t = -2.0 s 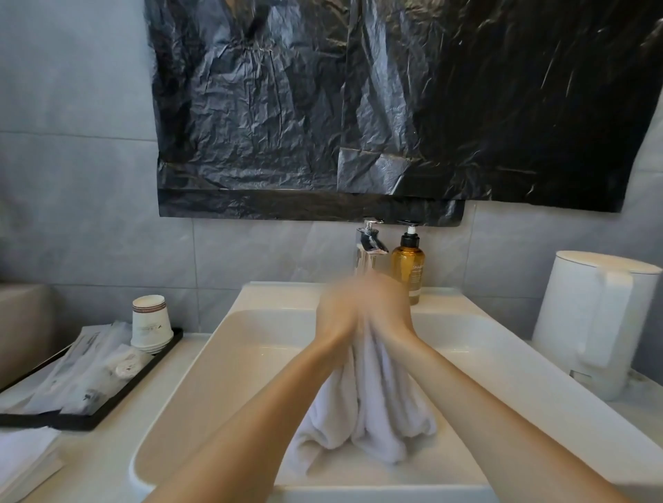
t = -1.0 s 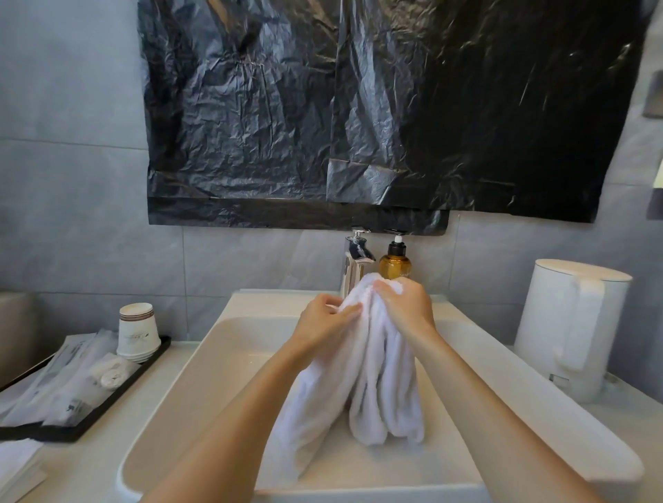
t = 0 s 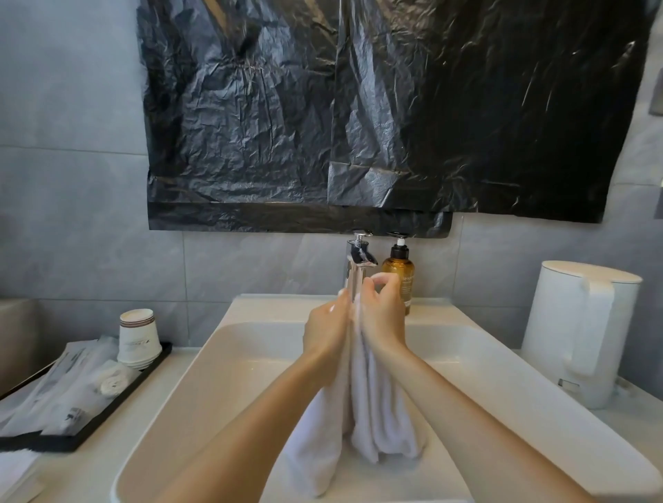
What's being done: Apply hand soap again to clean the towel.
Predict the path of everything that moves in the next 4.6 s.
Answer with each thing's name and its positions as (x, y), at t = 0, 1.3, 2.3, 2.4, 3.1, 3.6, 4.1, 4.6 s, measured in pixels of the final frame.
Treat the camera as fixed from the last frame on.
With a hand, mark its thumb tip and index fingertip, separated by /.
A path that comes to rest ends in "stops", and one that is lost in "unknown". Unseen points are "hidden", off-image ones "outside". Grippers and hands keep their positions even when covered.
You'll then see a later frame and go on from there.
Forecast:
white towel: (355, 399) (351, 411) (348, 418) (354, 409) (353, 411) (354, 410) (348, 403) (369, 381)
left hand: (340, 292)/(353, 319) (329, 282)/(351, 313) (331, 285)/(349, 312) (334, 286)/(351, 314) (335, 286)/(351, 311) (335, 285)/(354, 312) (333, 284)/(346, 307) (313, 308)/(303, 316)
right hand: (367, 277)/(366, 280) (344, 284)/(341, 291) (351, 288)/(346, 291) (361, 287)/(357, 289) (355, 282)/(355, 283) (359, 277)/(361, 283) (354, 275)/(352, 273) (407, 261)/(420, 257)

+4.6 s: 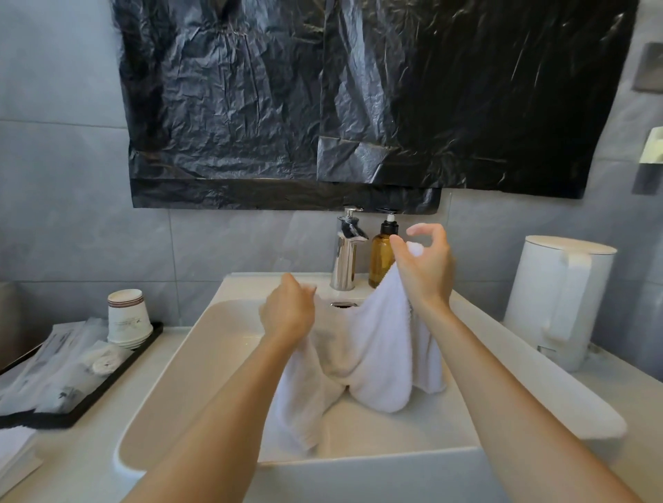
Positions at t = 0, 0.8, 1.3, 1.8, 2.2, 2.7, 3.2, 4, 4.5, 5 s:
white towel: (360, 351) (357, 323) (352, 368) (348, 370) (349, 372) (346, 373) (349, 374) (350, 378) (347, 361) (324, 338)
left hand: (305, 283)/(295, 291) (324, 263)/(334, 271) (348, 272)/(362, 294) (342, 272)/(357, 288) (346, 272)/(362, 293) (339, 267)/(353, 284) (350, 264)/(362, 288) (354, 270)/(367, 288) (310, 255)/(333, 280) (247, 248)/(263, 259)
right hand: (397, 235)/(410, 231) (399, 238)/(404, 241) (377, 249)/(375, 254) (358, 260)/(343, 257) (373, 255)/(362, 251) (352, 259)/(340, 257) (366, 258)/(356, 258) (360, 252)/(357, 248) (357, 250)/(357, 267) (356, 294)/(360, 310)

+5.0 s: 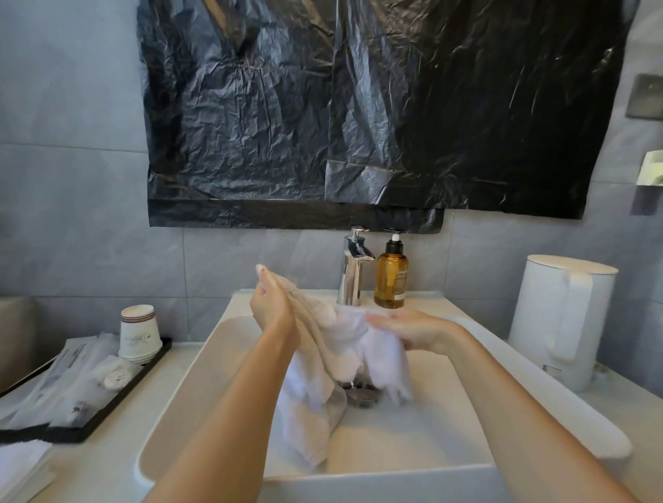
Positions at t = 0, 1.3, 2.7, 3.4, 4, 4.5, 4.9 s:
white towel: (331, 355) (341, 380) (339, 377) (363, 357) (347, 369) (349, 389) (342, 403)
left hand: (259, 267)/(274, 277) (338, 289)/(349, 306) (338, 290)/(349, 307) (377, 300)/(361, 319) (327, 273)/(347, 296) (343, 285)/(358, 299) (331, 282)/(346, 297)
right hand: (363, 312)/(367, 328) (343, 294)/(352, 312) (348, 292)/(366, 310) (398, 250)/(406, 272) (350, 272)/(364, 302) (364, 268)/(355, 294) (337, 287)/(335, 317)

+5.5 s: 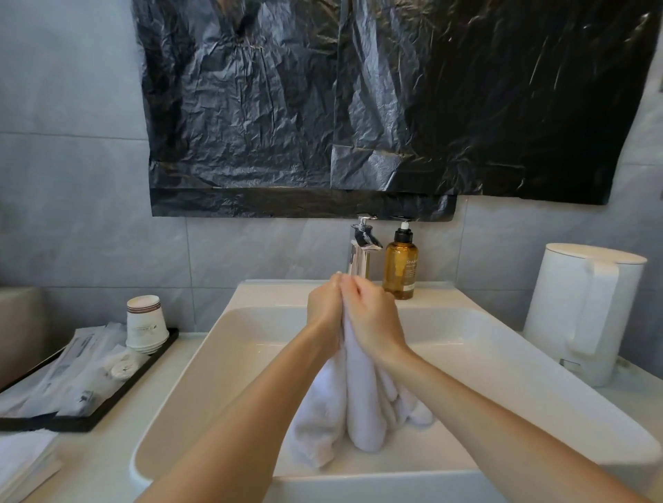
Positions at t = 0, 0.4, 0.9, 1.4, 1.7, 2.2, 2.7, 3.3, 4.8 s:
white towel: (352, 386) (357, 370) (361, 382) (361, 378) (364, 380) (369, 368) (348, 363) (357, 376) (365, 381)
left hand: (345, 280)/(353, 294) (328, 266)/(329, 292) (343, 270)/(363, 291) (342, 279)/(357, 296) (343, 280)/(357, 297) (366, 263)/(380, 273) (301, 241)/(308, 261) (328, 266)/(335, 288) (349, 271)/(368, 293)
right hand: (352, 272)/(352, 305) (365, 254)/(379, 278) (362, 259)/(354, 288) (358, 261)/(353, 290) (363, 260)/(358, 288) (371, 243)/(372, 274) (342, 305)/(351, 333) (341, 273)/(351, 301) (367, 267)/(364, 295)

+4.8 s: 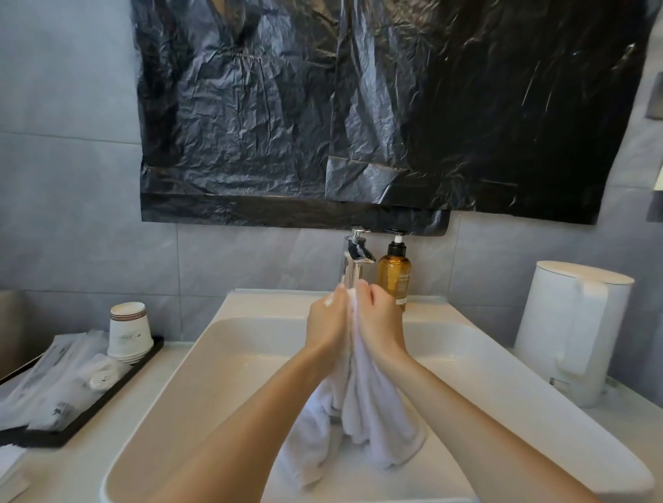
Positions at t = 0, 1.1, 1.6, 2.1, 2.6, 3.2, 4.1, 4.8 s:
left hand: (342, 284)/(360, 308) (341, 289)/(360, 311) (338, 287)/(356, 308) (335, 286)/(351, 308) (349, 292)/(366, 314) (350, 294)/(367, 313) (358, 291)/(376, 311) (339, 289)/(347, 307)
right hand: (359, 281)/(356, 309) (358, 281)/(357, 309) (361, 278)/(358, 306) (348, 289)/(343, 318) (369, 281)/(362, 307) (368, 279)/(362, 306) (381, 272)/(367, 299) (341, 285)/(335, 314)

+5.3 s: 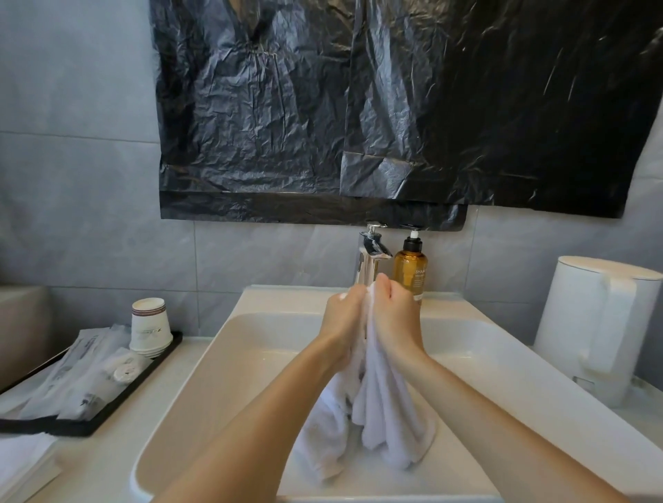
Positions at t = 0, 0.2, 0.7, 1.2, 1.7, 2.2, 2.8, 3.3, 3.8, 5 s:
white towel: (366, 396) (367, 397) (366, 396) (362, 397) (364, 381) (367, 372) (364, 361) (364, 393) (358, 399) (354, 399)
left hand: (367, 295)/(373, 307) (379, 286)/(392, 302) (369, 292)/(375, 304) (364, 291)/(370, 304) (353, 284)/(362, 288) (359, 265)/(360, 284) (342, 279)/(348, 281) (364, 295)/(381, 313) (360, 300)/(372, 314) (357, 287)/(368, 309)
right hand: (381, 273)/(371, 301) (393, 271)/(382, 296) (378, 273)/(379, 301) (372, 281)/(375, 308) (381, 265)/(398, 296) (384, 275)/(389, 317) (401, 261)/(407, 286) (387, 283)/(385, 310) (370, 292)/(368, 319) (368, 290)/(372, 316)

